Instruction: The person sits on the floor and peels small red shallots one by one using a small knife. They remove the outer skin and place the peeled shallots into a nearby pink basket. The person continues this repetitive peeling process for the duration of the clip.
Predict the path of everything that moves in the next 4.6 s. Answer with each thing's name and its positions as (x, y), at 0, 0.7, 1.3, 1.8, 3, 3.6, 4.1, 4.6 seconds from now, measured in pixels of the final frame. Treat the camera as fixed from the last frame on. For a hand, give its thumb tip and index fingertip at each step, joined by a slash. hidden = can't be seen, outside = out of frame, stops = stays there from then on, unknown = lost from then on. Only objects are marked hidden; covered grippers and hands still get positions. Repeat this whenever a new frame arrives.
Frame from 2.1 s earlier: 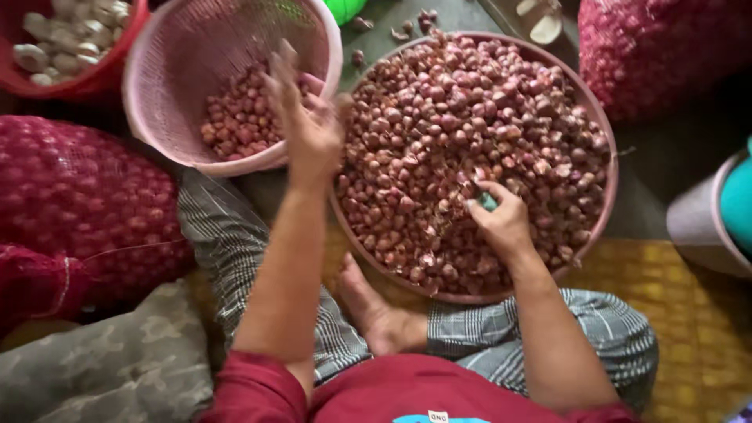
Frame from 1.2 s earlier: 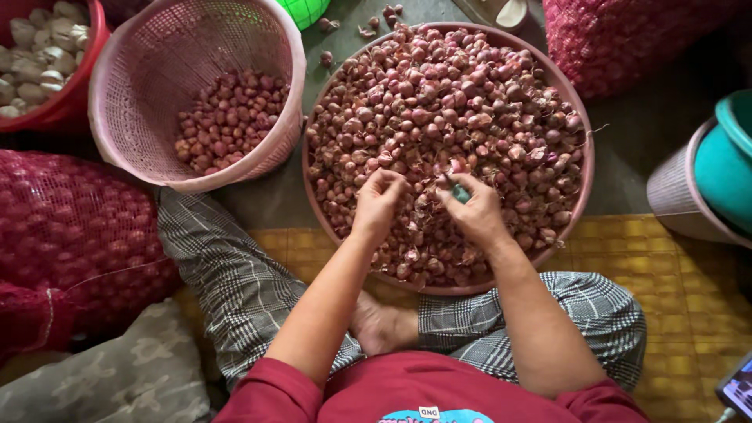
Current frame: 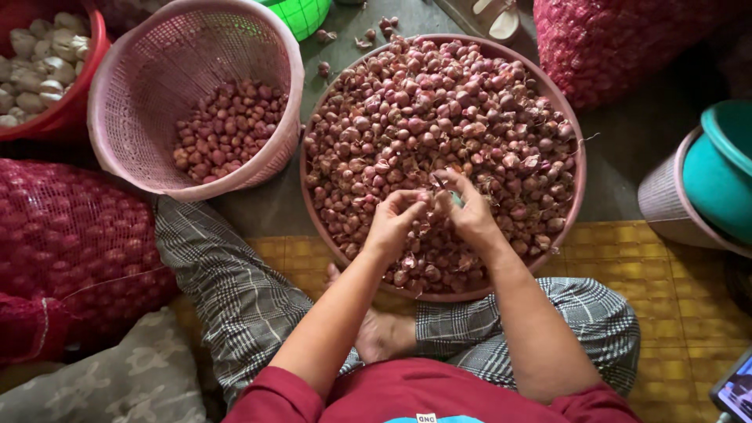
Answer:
small red shallot: hidden hidden hidden hidden hidden (397, 187) (422, 190) (431, 200)
left hand: (424, 205)/(424, 198) (424, 208)/(423, 198) (413, 202)/(410, 192) (414, 203)/(416, 194) (414, 200)/(416, 193) (407, 189)/(407, 191) (420, 194)/(419, 186) (427, 200)/(428, 198)
right hand: (439, 196)/(435, 182) (435, 195)/(430, 191) (435, 202)/(427, 186) (432, 204)/(429, 191) (454, 195)/(445, 183) (453, 197)/(457, 192) (430, 197)/(435, 188) (438, 198)/(441, 196)

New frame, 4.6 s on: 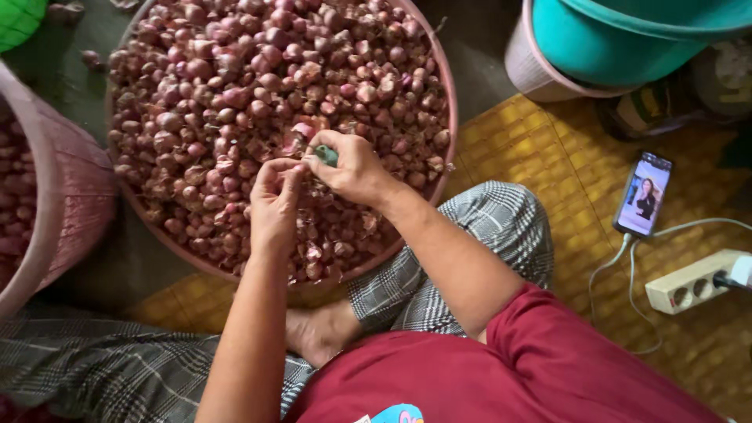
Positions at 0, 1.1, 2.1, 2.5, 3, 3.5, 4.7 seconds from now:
small red shallot: hidden hidden hidden hidden hidden (244, 155) (308, 157)
left hand: (299, 166)/(301, 162) (308, 168)/(302, 161) (297, 170)/(301, 166) (289, 168)/(287, 159) (283, 169)/(286, 157) (262, 157)/(261, 162) (303, 158)/(310, 152)
right hand: (307, 161)/(310, 155) (322, 157)/(308, 153) (319, 161)/(316, 152) (318, 168)/(300, 154) (319, 167)/(298, 153) (327, 145)/(313, 141) (312, 164)/(323, 160)

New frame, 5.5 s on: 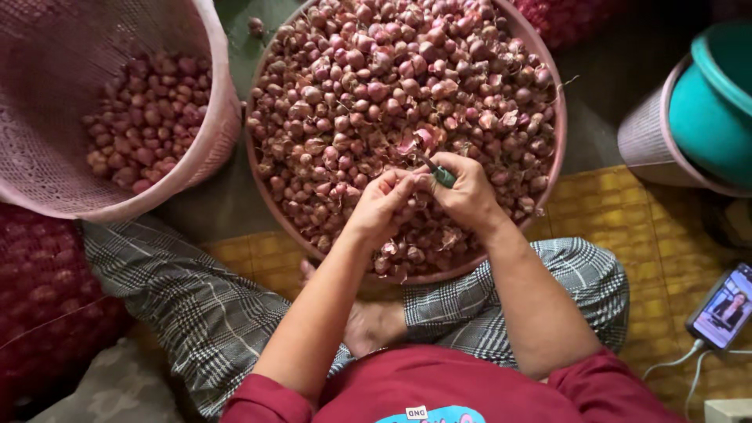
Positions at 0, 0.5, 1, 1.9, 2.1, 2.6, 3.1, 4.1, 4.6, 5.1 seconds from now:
small knife with teal handle: (439, 173) (435, 177) (434, 176) (426, 173) (434, 173) (437, 172) (426, 160) (430, 164) (421, 170) (424, 175)
small red shallot: (417, 175) (410, 172) (407, 176) (403, 169) (267, 108) hidden hidden hidden hidden hidden
small red shallot: hidden hidden hidden hidden hidden hidden (366, 128) (399, 159) (402, 165) (411, 172)
left hand: (409, 179)/(417, 180) (407, 174)/(416, 173) (405, 181)/(415, 176) (403, 176)/(398, 164) (296, 108)/(285, 99) (356, 116)/(351, 108) (359, 130)/(355, 132) (397, 169)/(395, 158) (398, 168)/(395, 164) (406, 177)/(403, 165)
right hand: (419, 177)/(419, 177) (418, 179)/(418, 172) (415, 177)/(415, 168) (427, 163)/(418, 140) (431, 153)/(419, 133) (434, 150)/(421, 127) (409, 162)/(409, 141) (417, 160)/(419, 140) (416, 170)/(412, 154) (429, 162)/(418, 153)

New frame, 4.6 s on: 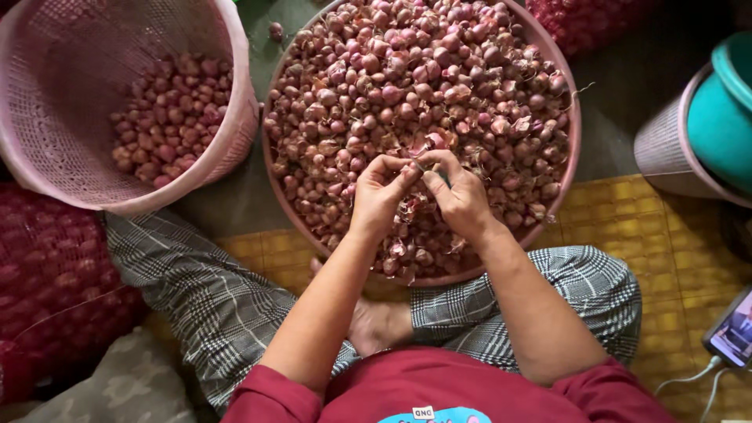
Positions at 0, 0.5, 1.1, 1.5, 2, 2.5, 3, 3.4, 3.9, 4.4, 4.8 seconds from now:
small knife with teal handle: (434, 174) (436, 179) (432, 176) (435, 170) (442, 172) (419, 173) (418, 171) (425, 175) (435, 182) (426, 177) (432, 171)
small red shallot: hidden hidden hidden (372, 120) (419, 171) (402, 167) (402, 167) (406, 172) hidden hidden hidden
small red shallot: hidden hidden hidden hidden hidden hidden hidden hidden (362, 129) (404, 171) (409, 175)
left hand: (410, 171)/(408, 167) (418, 180)/(415, 168) (394, 158)/(394, 157) (374, 121)/(366, 119) (409, 172)/(415, 170) (401, 166)/(402, 163) (401, 168)/(398, 162) (409, 179)/(407, 174) (357, 133)/(349, 130) (399, 171)/(398, 167) (408, 183)/(409, 166)
right hand: (428, 173)/(425, 158) (441, 167)/(431, 157) (435, 169)/(428, 149) (437, 162)/(427, 146) (418, 171)/(417, 169) (418, 175)/(412, 158) (418, 173)/(412, 160) (423, 173)/(414, 168) (435, 161)/(424, 154) (404, 179)/(407, 172) (414, 172)/(415, 175)

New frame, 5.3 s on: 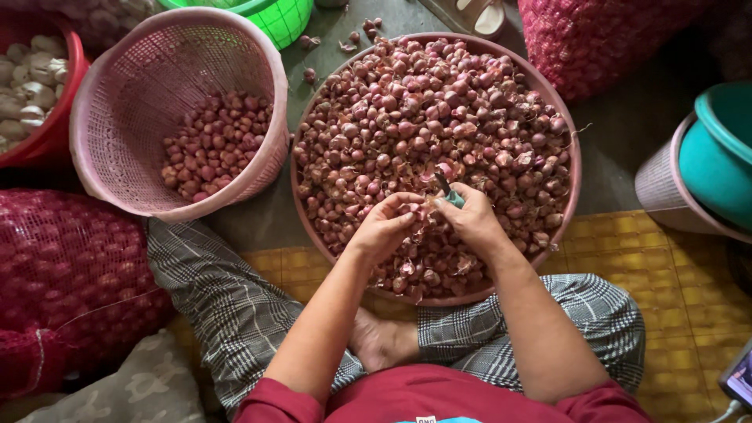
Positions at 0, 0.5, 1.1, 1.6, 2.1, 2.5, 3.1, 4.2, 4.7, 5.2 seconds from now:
small knife with teal handle: (450, 194) (443, 199) (439, 193) (438, 200) (434, 196) (443, 206) (443, 201) (435, 198) (449, 202) (466, 193)
small red shallot: (423, 208) (424, 197) (420, 187) (417, 194) (419, 194) (421, 199) (418, 199) (415, 196) (367, 172) hidden
left hand: (411, 213)/(418, 198) (416, 197)/(421, 186) (413, 191)/(413, 178) (418, 197)/(413, 186) (420, 199)/(414, 188) (424, 203)/(418, 194) (418, 206)/(412, 193) (411, 195)/(417, 196) (375, 165)/(383, 168) (412, 197)/(417, 193)
right hand: (436, 199)/(436, 201) (426, 202)/(428, 194) (442, 195)/(434, 173) (433, 201)/(424, 184) (432, 199)/(427, 191) (443, 201)/(432, 186) (446, 204)/(428, 194) (437, 205)/(427, 196) (448, 191)/(439, 188) (447, 192)/(453, 180)

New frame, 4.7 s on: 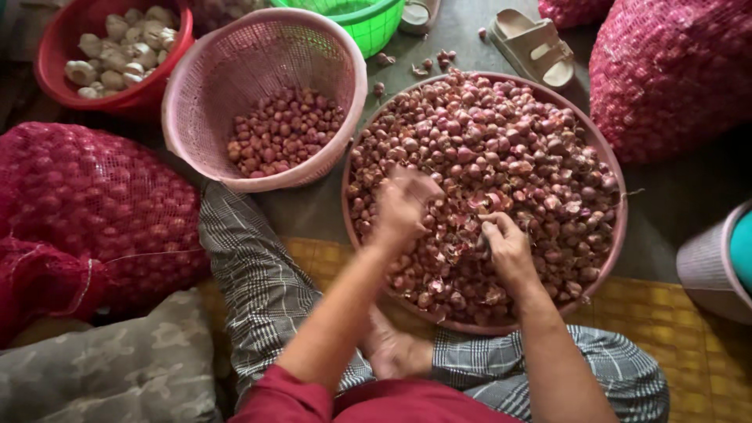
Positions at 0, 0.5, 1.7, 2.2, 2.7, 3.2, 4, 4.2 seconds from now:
small knife with teal handle: (485, 235) (504, 230) (486, 228) (476, 227) (481, 229) (515, 231) (508, 219) (500, 220)
left hand: (427, 183)/(433, 188) (450, 222)/(456, 220) (459, 222)/(456, 217) (456, 221)/(454, 214) (464, 231)/(461, 224) (489, 199)/(492, 193) (453, 193)/(448, 192) (450, 185)/(443, 183)
right hand: (487, 224)/(478, 219) (486, 225)/(493, 215) (472, 229)/(470, 218) (478, 226)/(473, 208) (476, 225)/(472, 221) (521, 211)/(513, 206) (494, 209)/(498, 202) (482, 215)/(488, 204)

